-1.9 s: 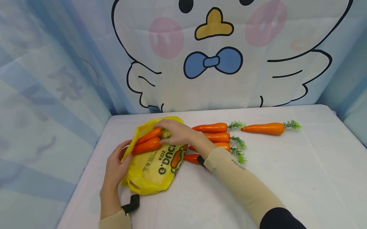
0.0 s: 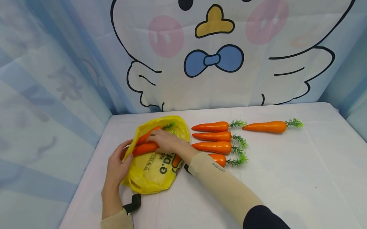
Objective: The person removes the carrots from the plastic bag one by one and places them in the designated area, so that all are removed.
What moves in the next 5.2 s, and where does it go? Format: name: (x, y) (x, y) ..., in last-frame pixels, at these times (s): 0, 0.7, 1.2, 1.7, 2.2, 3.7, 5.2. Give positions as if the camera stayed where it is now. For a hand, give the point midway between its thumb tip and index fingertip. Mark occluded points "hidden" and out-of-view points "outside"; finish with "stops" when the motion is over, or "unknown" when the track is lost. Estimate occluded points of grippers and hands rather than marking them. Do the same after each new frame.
orange toy carrot: (147, 148) (150, 145) (156, 140) (169, 135) (183, 134) (234, 130) (266, 135)
right hand: (152, 146) (155, 143) (162, 138) (176, 135) (189, 135) (243, 131) (273, 137)

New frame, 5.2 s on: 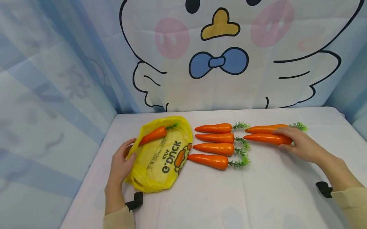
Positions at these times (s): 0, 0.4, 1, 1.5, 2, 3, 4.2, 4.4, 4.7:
right hand: (276, 140) (276, 142) (279, 140) (277, 142) (274, 140) (239, 126) (195, 121) (189, 122) (182, 124)

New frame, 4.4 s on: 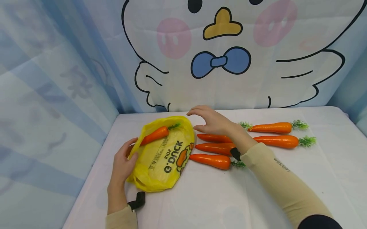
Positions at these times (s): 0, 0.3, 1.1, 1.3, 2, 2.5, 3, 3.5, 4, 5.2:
orange toy carrot: (156, 135) (156, 135) (156, 135) (156, 135) (155, 135) (154, 137) (154, 139) (155, 140) (158, 137) (192, 130)
right hand: (191, 122) (184, 124) (170, 130) (167, 130) (159, 133) (158, 135) (159, 137) (161, 137) (164, 134) (199, 130)

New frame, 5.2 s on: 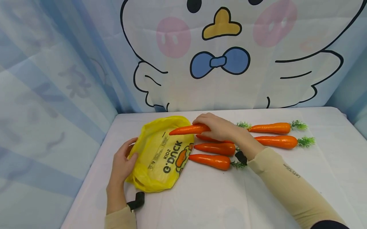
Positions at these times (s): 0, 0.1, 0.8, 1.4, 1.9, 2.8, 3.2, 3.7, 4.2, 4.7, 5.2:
orange toy carrot: (191, 130) (195, 129) (224, 129) (249, 137) (264, 142) (278, 151) (278, 154) stops
right hand: (198, 131) (201, 130) (231, 130) (255, 138) (271, 145) (285, 152) (284, 156) (289, 157) (287, 154) (287, 153) unknown

